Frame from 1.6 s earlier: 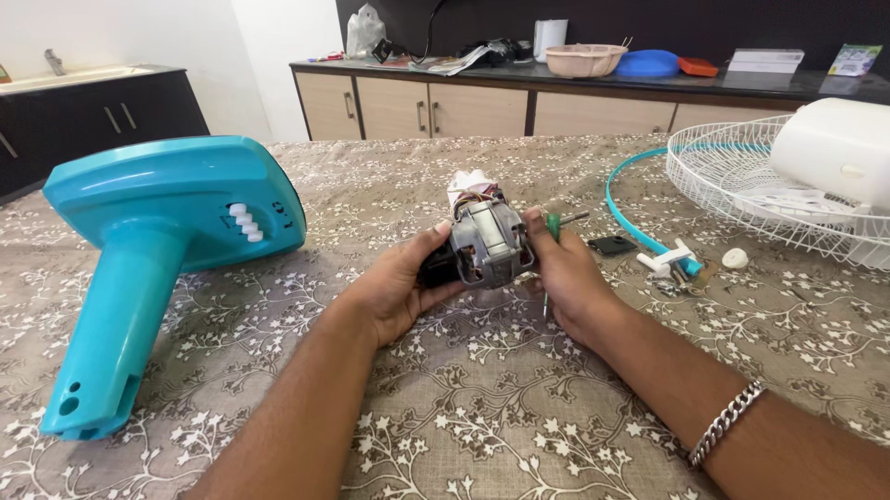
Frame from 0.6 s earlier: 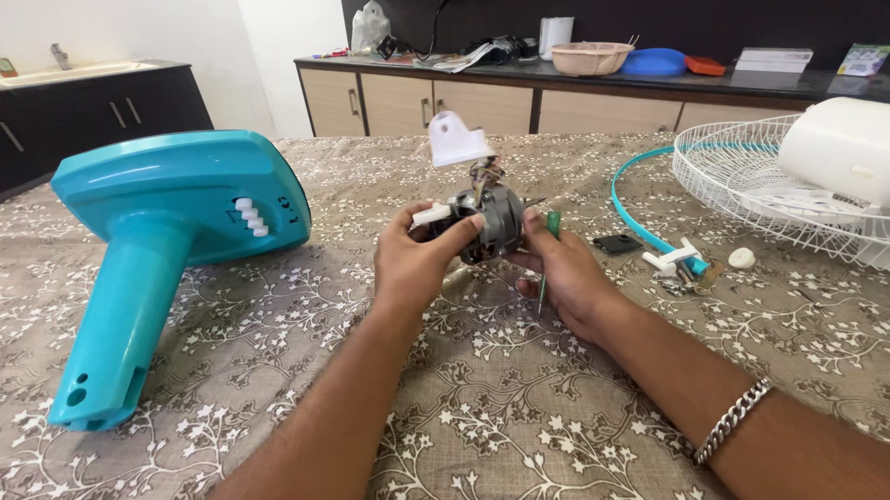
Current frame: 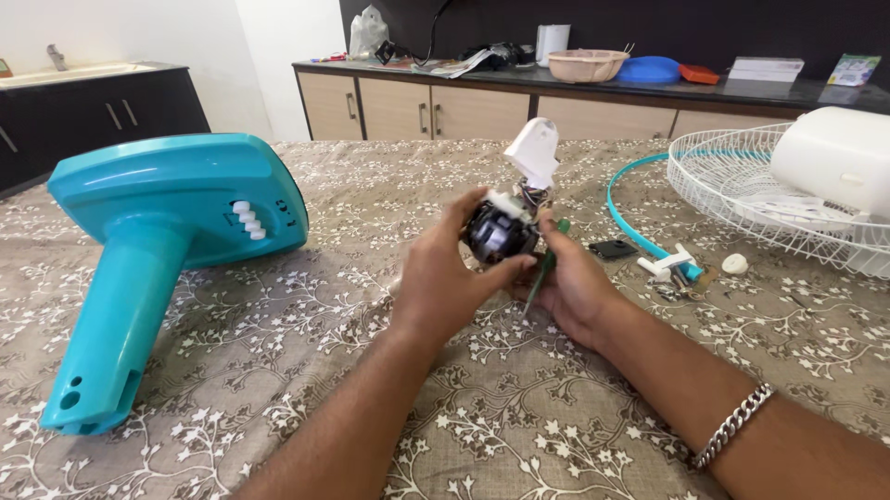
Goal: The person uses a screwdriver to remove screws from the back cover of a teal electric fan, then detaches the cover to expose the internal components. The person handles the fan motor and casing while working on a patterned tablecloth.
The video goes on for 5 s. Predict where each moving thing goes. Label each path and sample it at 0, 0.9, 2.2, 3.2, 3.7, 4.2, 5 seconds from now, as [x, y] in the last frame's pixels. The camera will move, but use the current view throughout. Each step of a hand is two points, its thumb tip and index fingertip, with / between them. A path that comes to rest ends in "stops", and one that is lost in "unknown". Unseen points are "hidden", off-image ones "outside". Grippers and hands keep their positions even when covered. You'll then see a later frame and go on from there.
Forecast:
metal and black fan motor: [503, 229] [478, 226] [490, 250] [470, 236] [472, 241] stops
green-handled screwdriver: [547, 264] [555, 255] [574, 226] [529, 165] [530, 171] [534, 178] [530, 179]
left hand: [528, 268]/[483, 193] [503, 271]/[451, 180] [490, 301]/[471, 209] [484, 280]/[442, 195] [487, 286]/[457, 196] [493, 279]/[456, 202] [493, 285]/[457, 204]
right hand: [550, 214]/[509, 232] [545, 223]/[492, 227] [557, 211]/[549, 228] [512, 165]/[519, 160] [511, 170]/[545, 141] [514, 174]/[549, 154] [507, 182]/[546, 147]

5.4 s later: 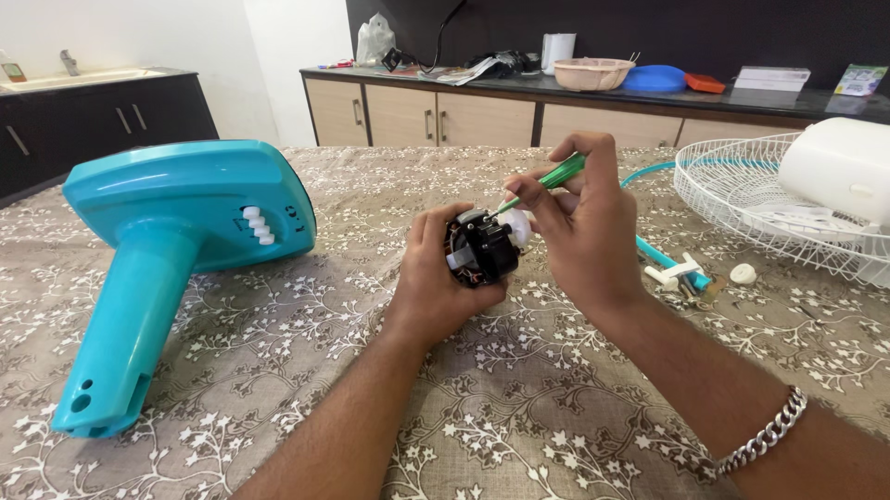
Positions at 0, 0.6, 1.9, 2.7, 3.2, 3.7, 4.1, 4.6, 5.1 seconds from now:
green-handled screwdriver: [542, 182] [509, 180] [511, 195] [521, 183] [523, 191] [524, 199] [519, 194] [519, 200] [493, 214]
right hand: [520, 183]/[553, 159] [503, 179]/[498, 119] [555, 93]/[548, 163] [531, 142]/[521, 133] [572, 119]/[562, 155] [591, 103]/[571, 187] [570, 110]/[557, 173] [582, 108]/[559, 195] [546, 108]/[543, 187]

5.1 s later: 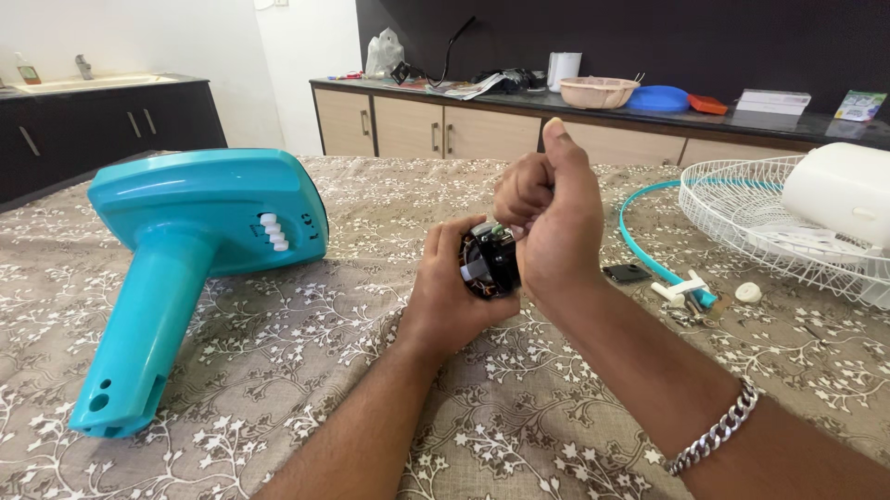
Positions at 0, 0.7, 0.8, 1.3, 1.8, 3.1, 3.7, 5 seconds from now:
metal and black fan motor: [489, 261] [491, 259] [490, 256] [498, 260] [506, 272] stops
green-handled screwdriver: [509, 228] [512, 227] [517, 217] [529, 233] [562, 262] [558, 257] [543, 257] [565, 259]
left hand: [512, 300]/[478, 218] [515, 302]/[479, 219] [512, 299]/[474, 218] [513, 306]/[478, 221] [515, 316]/[499, 229] [514, 324]/[511, 230] stops
right hand: [564, 128]/[558, 203] [590, 132]/[562, 205] [566, 142]/[529, 200] [531, 238]/[551, 260] [551, 252]/[546, 291] [555, 246]/[556, 293] [546, 248]/[565, 288] [552, 254]/[556, 258]

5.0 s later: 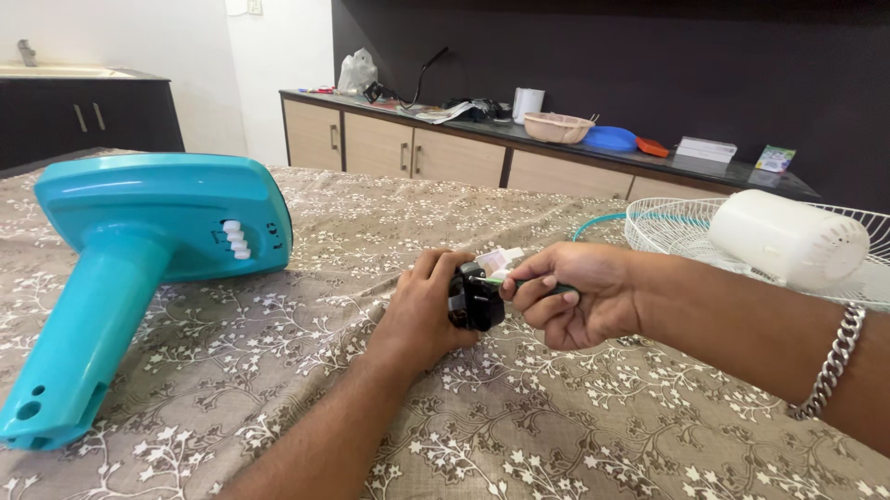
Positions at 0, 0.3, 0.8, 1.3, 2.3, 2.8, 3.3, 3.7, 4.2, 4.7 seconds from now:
green-handled screwdriver: [523, 285] [519, 282] [522, 284] [511, 278] [516, 276] [498, 279] [493, 277] [510, 283] [531, 290] [539, 300]
right hand: [511, 280]/[515, 284] [509, 281]/[516, 282] [514, 279]/[516, 289] [506, 265]/[522, 290] [507, 270]/[522, 284] [502, 272]/[532, 299] [499, 279]/[530, 287] [515, 277]/[528, 294] [513, 282]/[509, 304] [518, 286]/[502, 305]

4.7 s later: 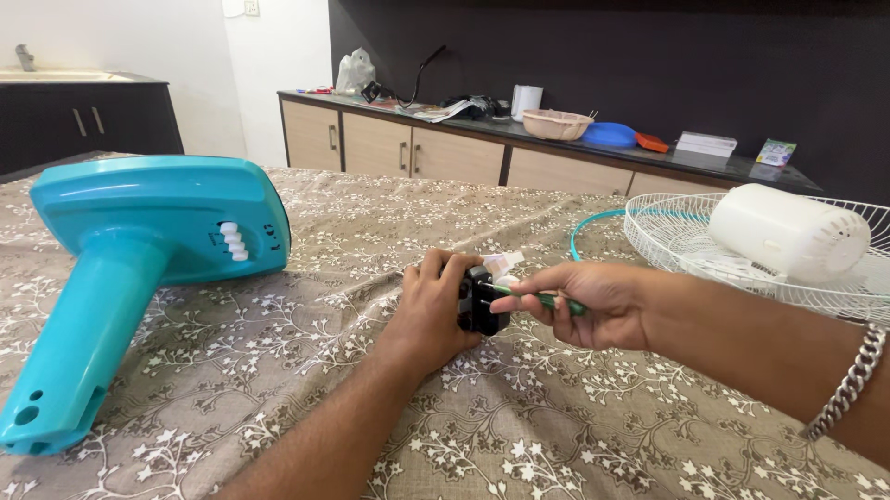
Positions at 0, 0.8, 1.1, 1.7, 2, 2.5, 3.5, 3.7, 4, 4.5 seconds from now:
green-handled screwdriver: [538, 299] [537, 299] [533, 296] [525, 302] [527, 300] [505, 279] [502, 278] [508, 281] [520, 284] [510, 284]
right hand: [517, 284]/[501, 304] [527, 289]/[516, 309] [535, 280]/[521, 308] [522, 286]/[527, 314] [523, 287]/[525, 313] [513, 272]/[528, 295] [505, 271]/[523, 295] [509, 271]/[521, 296] stops

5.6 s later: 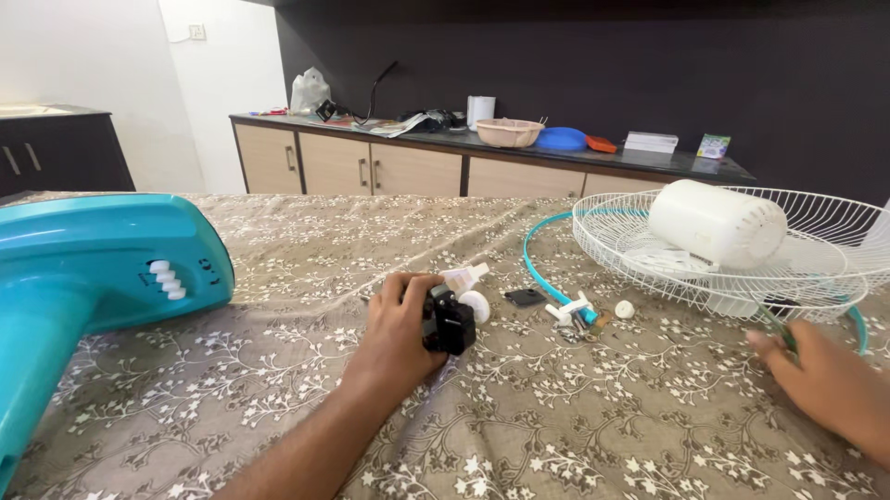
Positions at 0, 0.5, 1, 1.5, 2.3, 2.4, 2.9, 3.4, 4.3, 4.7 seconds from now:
metal and black fan motor: [446, 319] [427, 303] [389, 256] [385, 245] [324, 269] stops
green-handled screwdriver: [780, 328] [832, 367] [820, 374] [818, 381] [528, 327] [493, 334] [444, 318] [496, 298] [517, 360] [538, 324]
teal fan base with black bottom cover: [72, 294] [72, 294] [72, 294] [72, 294] [72, 294] [95, 294] [135, 221] [394, 248] [419, 280] [432, 282]
left hand: [446, 361]/[441, 278] [427, 350]/[421, 270] [373, 298]/[377, 234] [368, 286]/[368, 224] [103, 287]/outside [116, 320]/outside [131, 282]/[79, 206] [354, 246]/[372, 252] [361, 274]/[340, 234] [388, 346]/[357, 310]
right hand: [748, 341]/[788, 355] [793, 380]/[825, 383] [795, 380]/[823, 397] [797, 382]/[810, 389] [518, 335]/[521, 354] [482, 340]/[495, 373] [418, 319]/[418, 339] [444, 309]/[453, 284] [487, 341]/[485, 357] [504, 337]/[515, 355]

